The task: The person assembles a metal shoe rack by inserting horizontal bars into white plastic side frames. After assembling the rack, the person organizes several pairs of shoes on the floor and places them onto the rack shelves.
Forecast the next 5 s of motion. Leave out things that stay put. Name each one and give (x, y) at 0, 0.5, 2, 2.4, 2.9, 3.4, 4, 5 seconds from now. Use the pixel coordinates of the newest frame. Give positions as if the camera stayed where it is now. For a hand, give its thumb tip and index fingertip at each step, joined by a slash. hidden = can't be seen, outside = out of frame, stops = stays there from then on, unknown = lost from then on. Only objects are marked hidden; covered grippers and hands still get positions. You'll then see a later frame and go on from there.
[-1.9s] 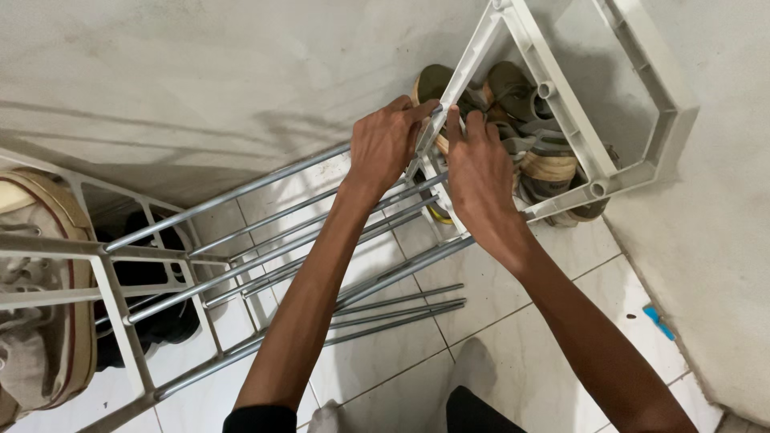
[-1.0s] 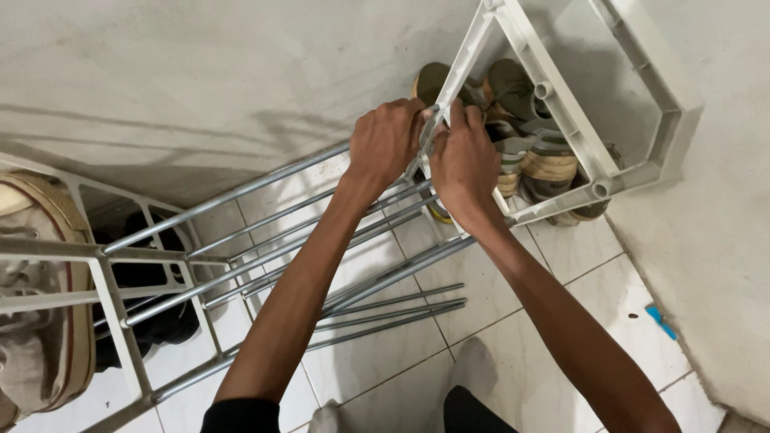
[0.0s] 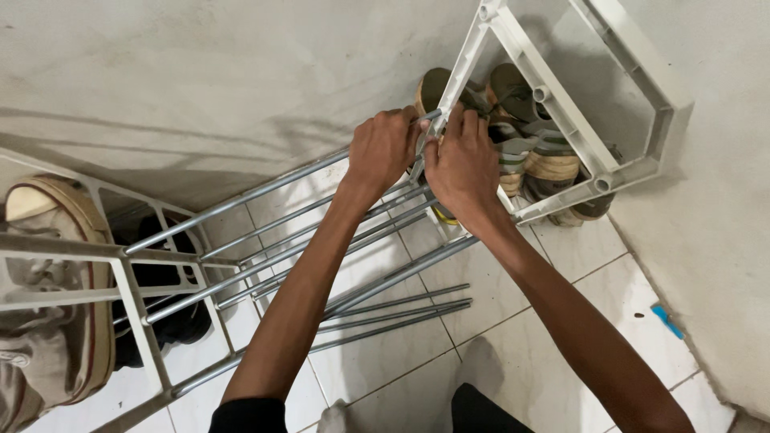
gray metal rod: (395, 302) (395, 302) (395, 302) (395, 302) (395, 302) (395, 302) (395, 302) (413, 296)
gray metal rod: (284, 180) (210, 85) stops
white plastic side frame: (529, 150) (528, 35) stops
left hand: (425, 123)/(413, 126) (426, 217)/(397, 153) (365, 219)/(353, 148) (379, 220)/(350, 153) (407, 251)/(397, 192) (440, 275)/(434, 229) (397, 309)/(397, 292) (398, 311)/(406, 301)
right hand: (431, 140)/(456, 106) (427, 188)/(427, 157) (366, 221)/(369, 142) (364, 219)/(367, 140) (398, 239)/(412, 188) (451, 281)/(465, 239) (442, 305)/(441, 283) (431, 308)/(433, 299)

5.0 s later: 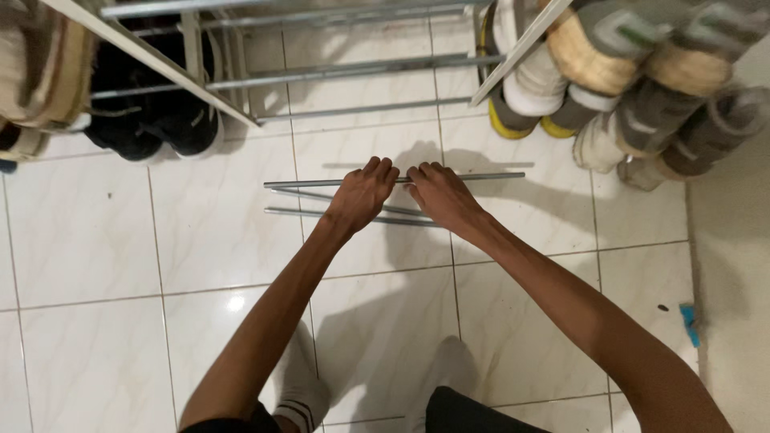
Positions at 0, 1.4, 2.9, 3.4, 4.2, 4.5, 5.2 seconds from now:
gray metal rod: (396, 180) outside hidden hidden hidden hidden hidden
white plastic side frame: (174, 54) (174, 54) outside outside outside outside outside
left hand: (374, 186)/(385, 178) outside unknown
right hand: (409, 189)/(415, 183) outside unknown

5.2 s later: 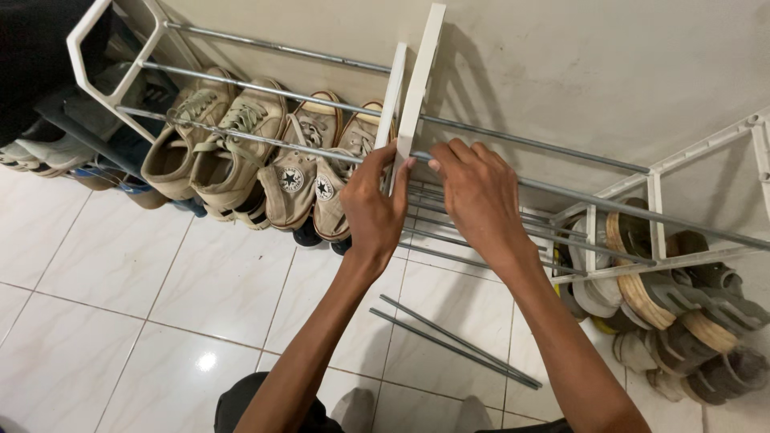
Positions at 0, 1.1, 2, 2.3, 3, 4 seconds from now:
gray metal rod: (590, 198) (589, 203) (589, 199) (587, 197) (579, 196) (564, 181)
white plastic side frame: (410, 120) (409, 119) (408, 114) (404, 107) (386, 122) (386, 122)
left hand: (407, 160)/(396, 145) (404, 162)/(393, 142) (400, 160)/(392, 139) (404, 155)/(392, 133) (590, 216)/(608, 199) (751, 234)/(758, 226)
right hand: (436, 165)/(435, 159) (423, 160)/(428, 159) (418, 157)/(427, 155) (418, 154)/(429, 152) (618, 215)/(643, 199) (749, 238)/outside

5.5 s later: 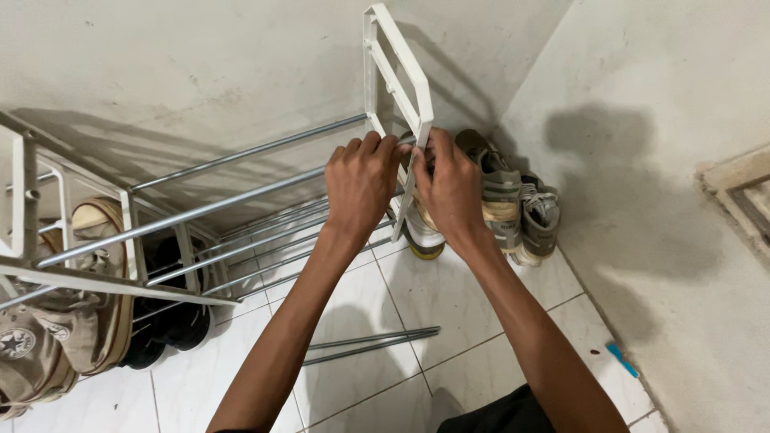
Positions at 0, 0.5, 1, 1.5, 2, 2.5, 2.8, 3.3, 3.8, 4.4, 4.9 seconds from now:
gray metal rod: (231, 200) (237, 198) (233, 198) (228, 217) (218, 232) (177, 297) stops
white plastic side frame: (395, 126) (394, 133) (401, 130) (399, 126) (402, 129) (435, 101) stops
left hand: (405, 146)/(389, 154) (408, 147)/(394, 154) (406, 147)/(387, 159) (403, 151)/(386, 161) (394, 181)/(394, 154) (364, 258)/(374, 236) (366, 299)/(372, 275) (368, 330)/(373, 305) (356, 341)/(360, 325) (351, 359)/(345, 343) (345, 355)/(341, 348)
right hand: (416, 150)/(426, 135) (413, 155)/(422, 146) (418, 156)/(428, 152) (412, 168)/(422, 156) (404, 179)/(419, 171) (391, 237)/(407, 238) (382, 298)/(388, 294) (398, 355)/(406, 340) (404, 346)/(408, 338) (372, 359)/(370, 343) (372, 350)/(366, 339)

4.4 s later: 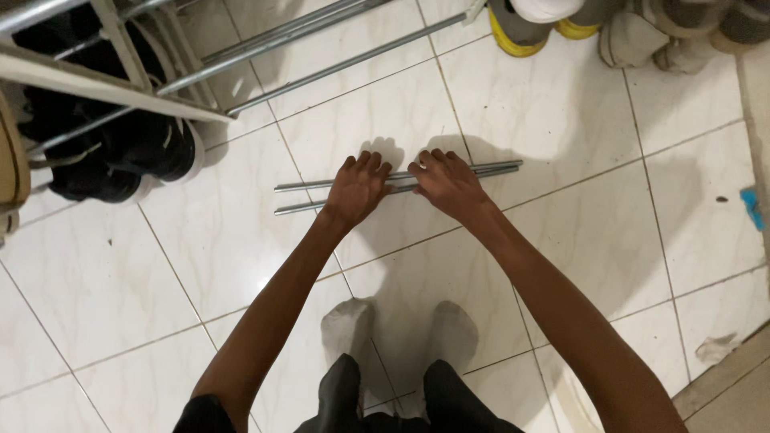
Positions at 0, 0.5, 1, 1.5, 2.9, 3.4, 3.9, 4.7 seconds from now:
gray metal rod: (398, 176) (398, 176) (404, 173) (404, 173) outside outside outside outside
gray metal rod: (398, 190) (396, 182) (398, 179) stops
right hand: (419, 190)/(417, 170) (418, 180)/(411, 166) (429, 174)/(417, 170) (431, 174)/(425, 172) unknown

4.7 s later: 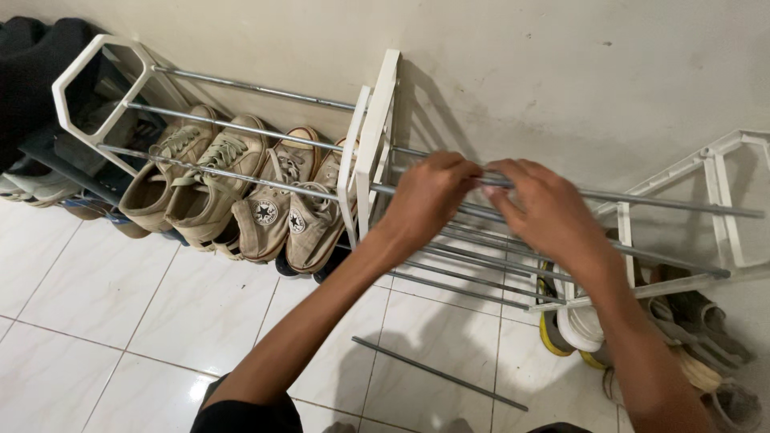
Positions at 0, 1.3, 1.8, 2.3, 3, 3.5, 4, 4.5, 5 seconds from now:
gray metal rod: (577, 194) (561, 168) (559, 170) (555, 168) (553, 166) (560, 162) (564, 161) (562, 155) (559, 161)
left hand: (473, 184)/(476, 175) (374, 175)/(368, 128) (374, 182)/(360, 121) (365, 177)/(363, 115) (465, 214)/(400, 151) (471, 220)/(403, 151) (468, 221)/(406, 154) (469, 221)/(403, 166) (470, 221)/(403, 168)
right hand: (493, 193)/(493, 174) (443, 153)/(426, 135) (447, 157)/(427, 137) (444, 159)/(428, 144) (440, 149)/(425, 134) (441, 147)/(428, 135) (443, 146)/(431, 136) (436, 142)/(429, 134) (432, 141)/(430, 137)

